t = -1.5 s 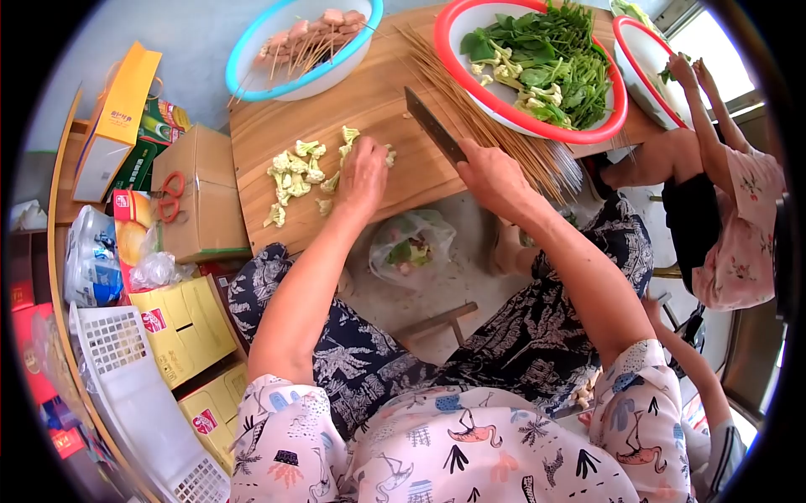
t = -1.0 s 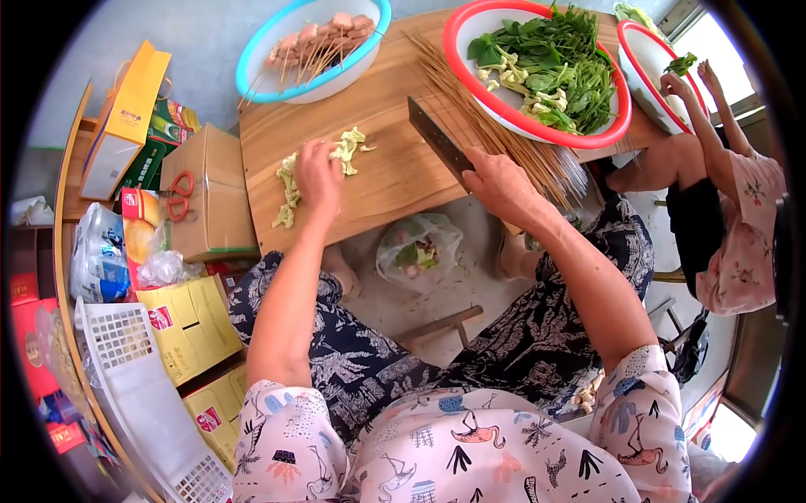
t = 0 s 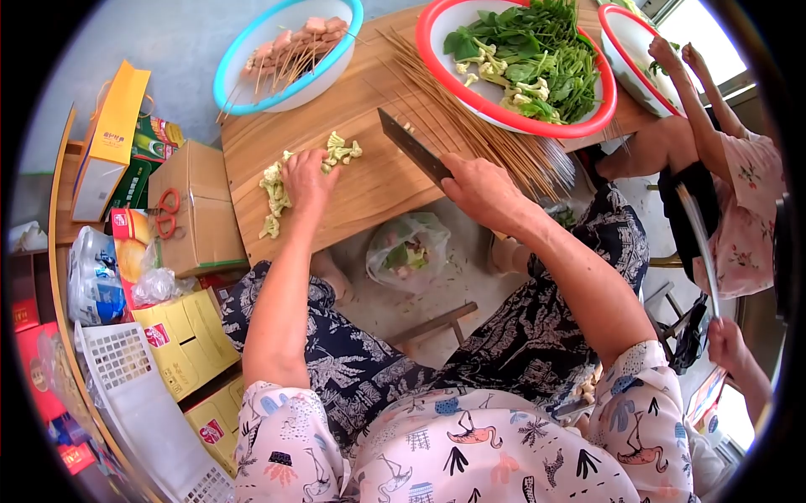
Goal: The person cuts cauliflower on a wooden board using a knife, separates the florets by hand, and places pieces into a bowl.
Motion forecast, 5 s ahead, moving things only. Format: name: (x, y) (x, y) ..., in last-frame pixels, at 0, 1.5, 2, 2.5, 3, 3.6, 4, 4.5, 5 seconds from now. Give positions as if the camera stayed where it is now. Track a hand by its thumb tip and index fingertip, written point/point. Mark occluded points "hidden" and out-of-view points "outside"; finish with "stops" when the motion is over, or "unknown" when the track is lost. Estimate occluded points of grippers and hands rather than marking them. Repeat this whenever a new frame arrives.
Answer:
cleaver with wooden handle: (422, 156) hidden hidden hidden (390, 160) (419, 167) (431, 164) stops
handful of cauliflower florets: (490, 68) (503, 71) (503, 81) (495, 79) (459, 19) (364, 170) (359, 166) (390, 159) (392, 160)
left hand: (329, 165)/(324, 160) (486, 86)/(495, 59) (490, 96)/(494, 77) (485, 90)/(492, 73) (449, 44)/(454, 27) (371, 185)/(360, 167) (361, 176)/(347, 158) (385, 167)/(380, 152) (389, 171)/(383, 153)
right hand: (449, 182)/(454, 175) (367, 199)/(367, 179) (350, 199)/(354, 191) (372, 187)/(368, 174) (396, 178)/(388, 171) (431, 183)/(425, 181) (448, 186)/(443, 181) (459, 196)/(456, 171) (457, 202)/(461, 190)

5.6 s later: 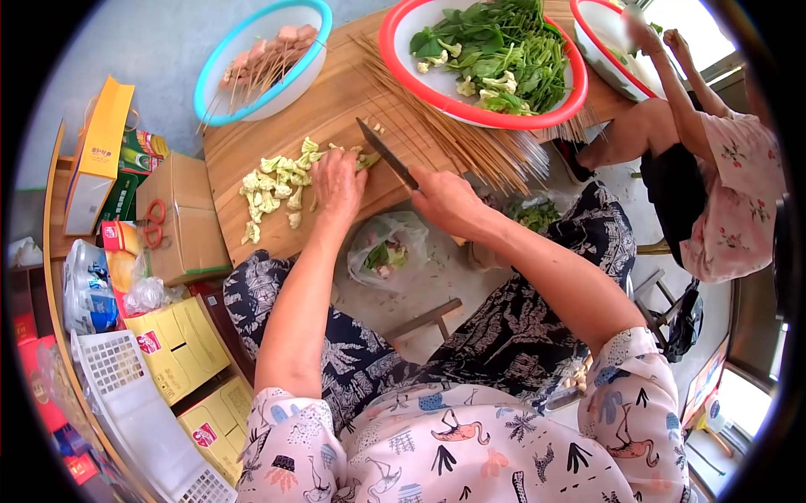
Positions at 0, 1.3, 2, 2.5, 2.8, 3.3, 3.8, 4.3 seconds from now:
cleaver with wooden handle: (395, 163) (402, 147) (417, 154) (407, 155) (404, 155) (401, 145) (411, 161) (413, 132)
handful of cauliflower florets: (364, 160) (378, 174) stops
left hand: (361, 172)/(356, 156) (343, 130)/(338, 127) (365, 151)/(356, 150) (373, 153)/(362, 140) (372, 152)/(362, 142) (334, 140)/(326, 133) (357, 190)/(347, 177) (388, 172)/(383, 144)
right hand: (415, 193)/(422, 185) (424, 177)/(428, 169) (440, 185)/(437, 163) (433, 189)/(430, 168) (428, 186)/(433, 176) (426, 174)/(427, 166) (438, 184)/(437, 173) (440, 161)/(440, 151)

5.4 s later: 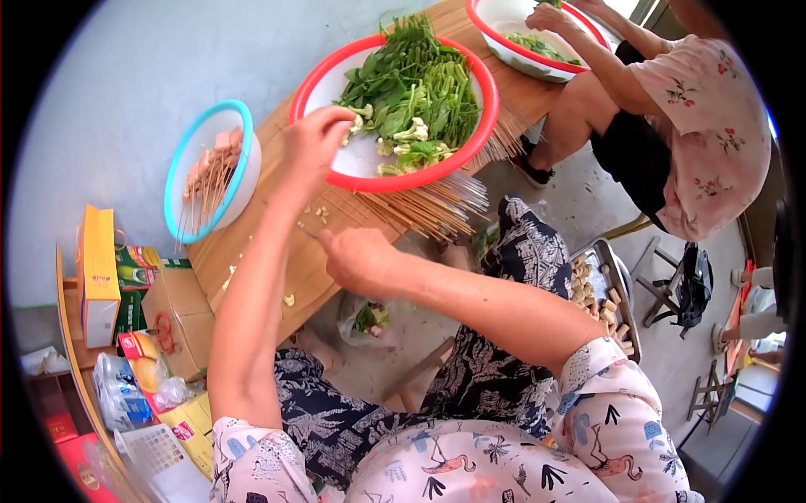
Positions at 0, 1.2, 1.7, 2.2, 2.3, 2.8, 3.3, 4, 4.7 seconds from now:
cleaver with wooden handle: (314, 236) hidden hidden hidden hidden (316, 243) (338, 226) (320, 260) (313, 258)
handful of cauliflower florets: (356, 121) (381, 139) (388, 150) (387, 134) (379, 129) (268, 156) (312, 262) (312, 255) (313, 254)
left hand: (345, 124)/(351, 117) (387, 145)/(383, 136) (392, 160)/(394, 149) (395, 130)/(394, 127) (386, 120)/(387, 116) (255, 149)/(263, 138) (313, 256)/(311, 250) (309, 267)/(300, 257) (305, 268)/(300, 259)
right hand: (338, 259)/(335, 248) (343, 286)/(336, 284) (342, 288)/(338, 286) (344, 289)/(336, 282) (340, 289)/(334, 284) (349, 270)/(346, 265) (360, 247)/(366, 238) (351, 277)/(353, 267) (353, 275)/(351, 270)

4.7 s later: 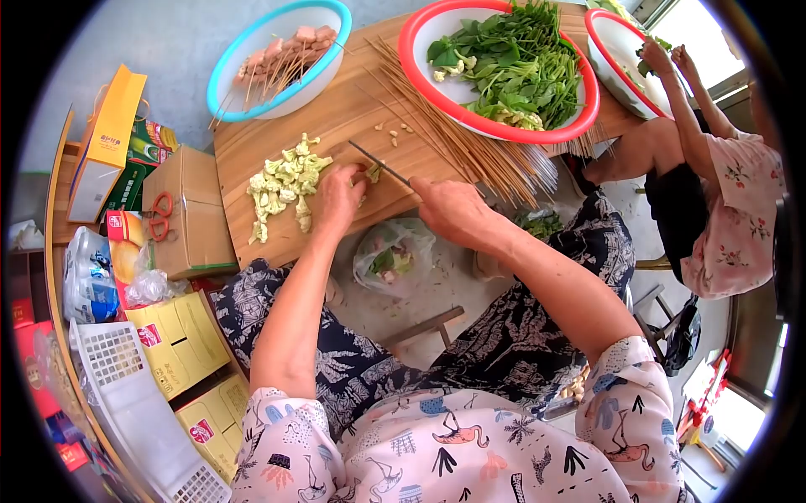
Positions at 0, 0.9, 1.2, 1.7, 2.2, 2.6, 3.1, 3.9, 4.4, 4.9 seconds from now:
cleaver with wooden handle: (390, 171) (404, 180) (412, 170) (416, 164) (408, 165) (403, 167) (412, 146) (410, 149) (396, 150) (393, 153)
left hand: (362, 184)/(359, 173) (361, 177)/(345, 170) (369, 175)/(355, 165) (369, 165)/(364, 160) (369, 160)/(368, 155) (369, 161)/(367, 156) (358, 164)/(352, 154) (346, 143)/(346, 139) (356, 158)/(359, 149) (365, 156)/(362, 151)
right hand: (429, 202)/(427, 198) (433, 207)/(435, 203) (444, 201)/(444, 195) (444, 195)/(442, 180) (438, 197)/(436, 183) (434, 194)/(436, 189) (437, 173)/(436, 167) (435, 179)/(436, 170) (422, 178)/(422, 169) (419, 179)/(421, 173)

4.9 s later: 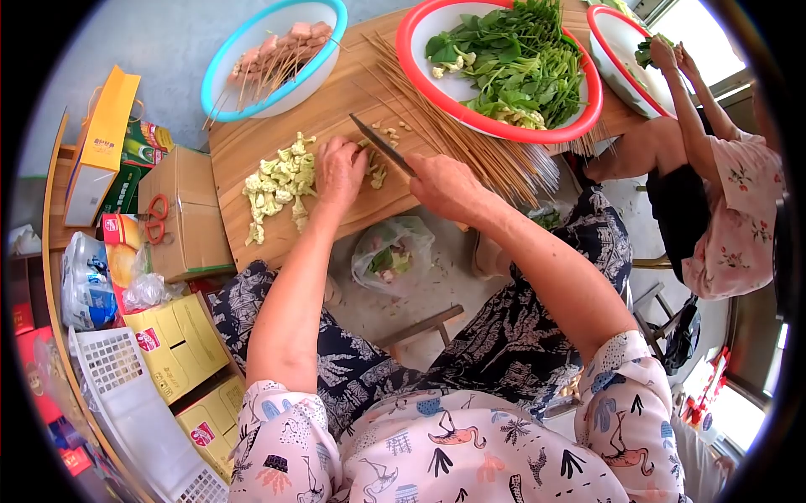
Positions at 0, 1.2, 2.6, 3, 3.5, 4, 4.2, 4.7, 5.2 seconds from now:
cleaver with wooden handle: (390, 152) (406, 156) (409, 127) (406, 132) hidden hidden hidden (378, 184) (411, 94)
handful of cauliflower florets: (456, 62) (456, 62) (456, 62) (456, 62) (462, 61) (464, 65) (460, 79) (464, 35) (336, 144)
left hand: (361, 155)/(359, 150) (320, 136)/(312, 132) (356, 158)/(346, 148) (310, 114)/(308, 100) (454, 78)/(461, 48) (453, 71)/(468, 55) (449, 75)/(458, 66) (457, 28)/(471, 31) (331, 152)/(338, 138)
right hand: (417, 179)/(420, 173) (431, 186)/(429, 179) (437, 160)/(437, 152) (429, 169)/(428, 165) (400, 207)/(392, 201) (400, 228)/(388, 216) (399, 225)/(388, 211) (393, 219)/(387, 209) (424, 120)/(419, 121)

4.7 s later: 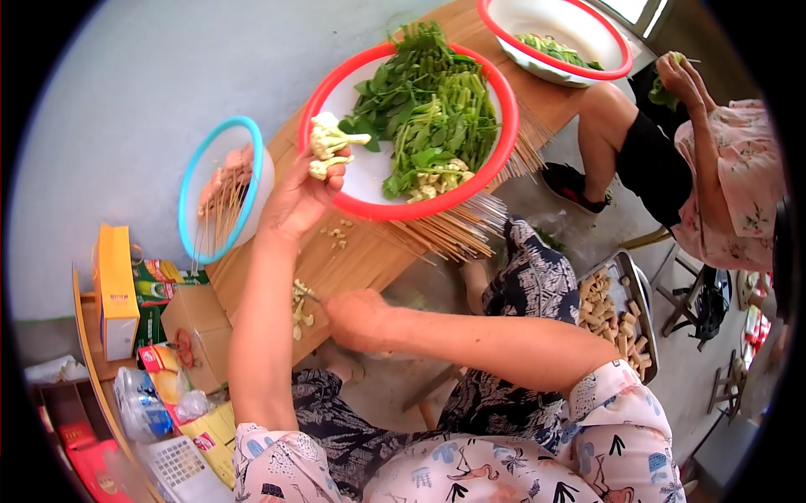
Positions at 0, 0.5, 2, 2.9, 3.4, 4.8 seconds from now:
cleaver with wooden handle: (320, 303) (302, 233) (342, 344) (342, 351) (347, 347) (318, 196)
handful of cauliflower florets: (330, 143) (289, 268) hidden hidden hidden hidden
green-stemmed cauliflower floret: hidden (435, 178) (435, 178) (447, 176) (449, 177) (282, 252)
left hand: (310, 152)/(334, 135) (287, 278)/(289, 261) (411, 169)/(423, 157) (443, 193)/(467, 168) (450, 187)/(466, 171) (287, 262)/(281, 251)
right hand: (339, 329)/(336, 319) (319, 254)/(321, 249) (296, 314)/(289, 296) (299, 321)/(292, 311) (298, 319)/(284, 306) (329, 214)/(327, 213)

